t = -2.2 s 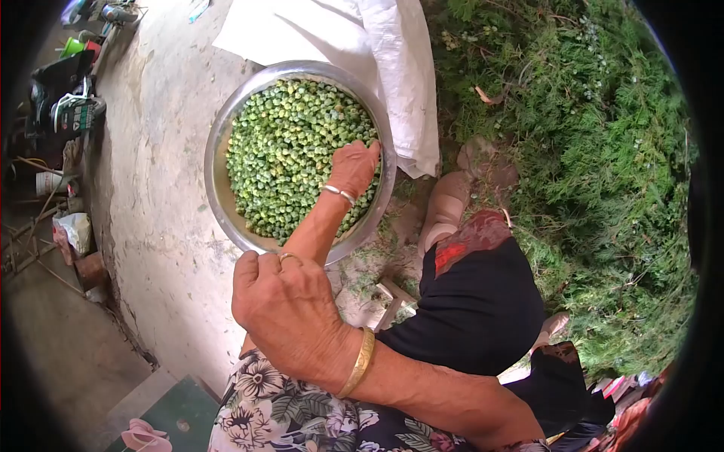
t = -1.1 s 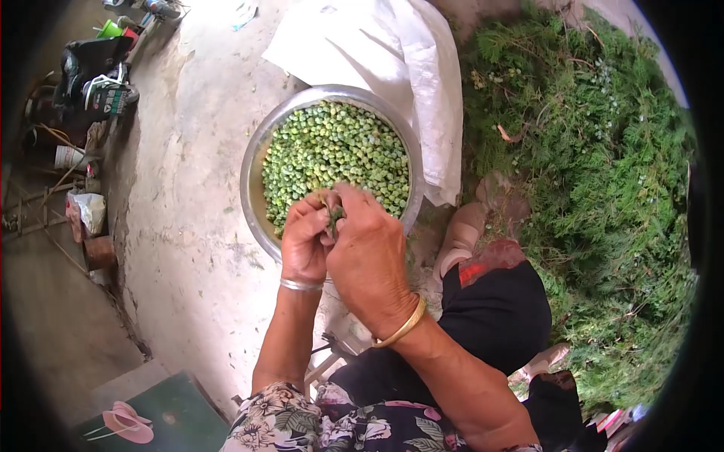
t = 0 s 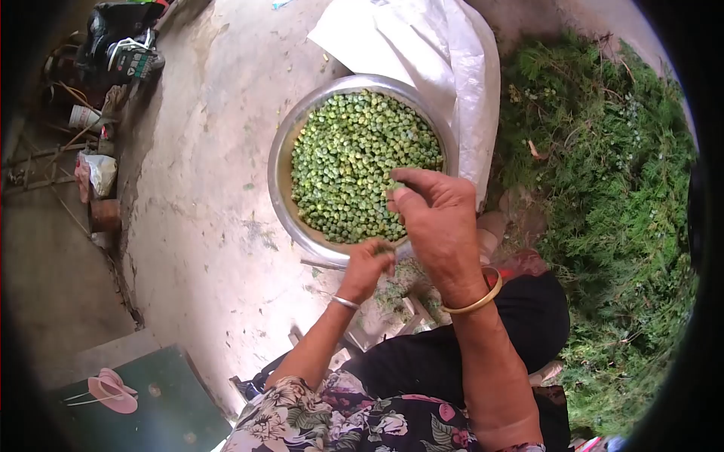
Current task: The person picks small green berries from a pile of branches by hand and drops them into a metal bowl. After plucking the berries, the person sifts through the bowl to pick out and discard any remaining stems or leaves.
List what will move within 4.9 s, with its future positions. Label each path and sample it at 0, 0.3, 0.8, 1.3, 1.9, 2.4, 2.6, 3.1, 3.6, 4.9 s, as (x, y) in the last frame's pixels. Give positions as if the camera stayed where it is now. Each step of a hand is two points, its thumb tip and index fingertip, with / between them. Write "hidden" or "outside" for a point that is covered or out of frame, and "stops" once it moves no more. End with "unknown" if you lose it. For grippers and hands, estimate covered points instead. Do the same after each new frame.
small green cypress sprig: hidden hidden hidden hidden (395, 226) (419, 292) hidden hidden hidden hidden
left hand: (390, 256)/(395, 249) (378, 278)/(383, 273) (341, 203)/(327, 199) (320, 193)/(319, 196) (390, 228)/(398, 219) (416, 295)/(420, 289) (399, 313)/(409, 304) (354, 207)/(358, 196) (346, 208)/(344, 208) (368, 267)/(363, 250)
right hand: (403, 189)/(395, 180) (403, 190)/(408, 173) (401, 181)/(404, 180) (406, 182)/(403, 182) (407, 230)/(406, 216) (408, 208)/(401, 196) (425, 178)/(429, 167) (446, 164)/(435, 170) (449, 168)/(436, 174) (373, 245)/(365, 220)

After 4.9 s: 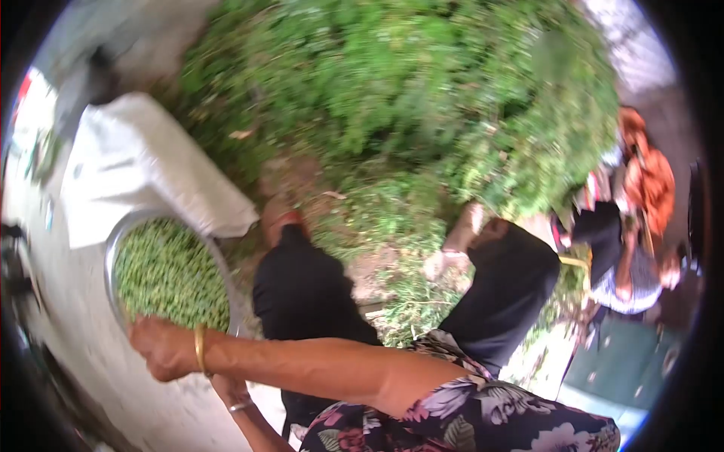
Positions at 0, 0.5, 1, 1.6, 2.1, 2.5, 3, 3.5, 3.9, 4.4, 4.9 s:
leafy cypress branch: hidden hidden hidden hidden (492, 138) (486, 145) (524, 143) (570, 142) (612, 144) (609, 119) (550, 87)
left hand: (219, 351)/(213, 341) (235, 291)/(226, 280) (418, 226)/(415, 209) (409, 288)/(408, 270) (364, 192)/(365, 181) (372, 177)/(363, 165) (424, 192)/(422, 183) (443, 158)/(441, 153) (542, 142)/(537, 153) (498, 133)/(492, 109) (466, 67)/(461, 73)
right hand: (156, 360)/(146, 350) (377, 273)/(377, 242) (507, 236)/(507, 227) (523, 178)/(519, 173) (528, 175)/(523, 172) (524, 184)/(524, 175) (515, 188)/(516, 175) (516, 174)/(515, 173) (542, 184)/(525, 176) (510, 168)/(510, 154) (524, 147)/(512, 155)

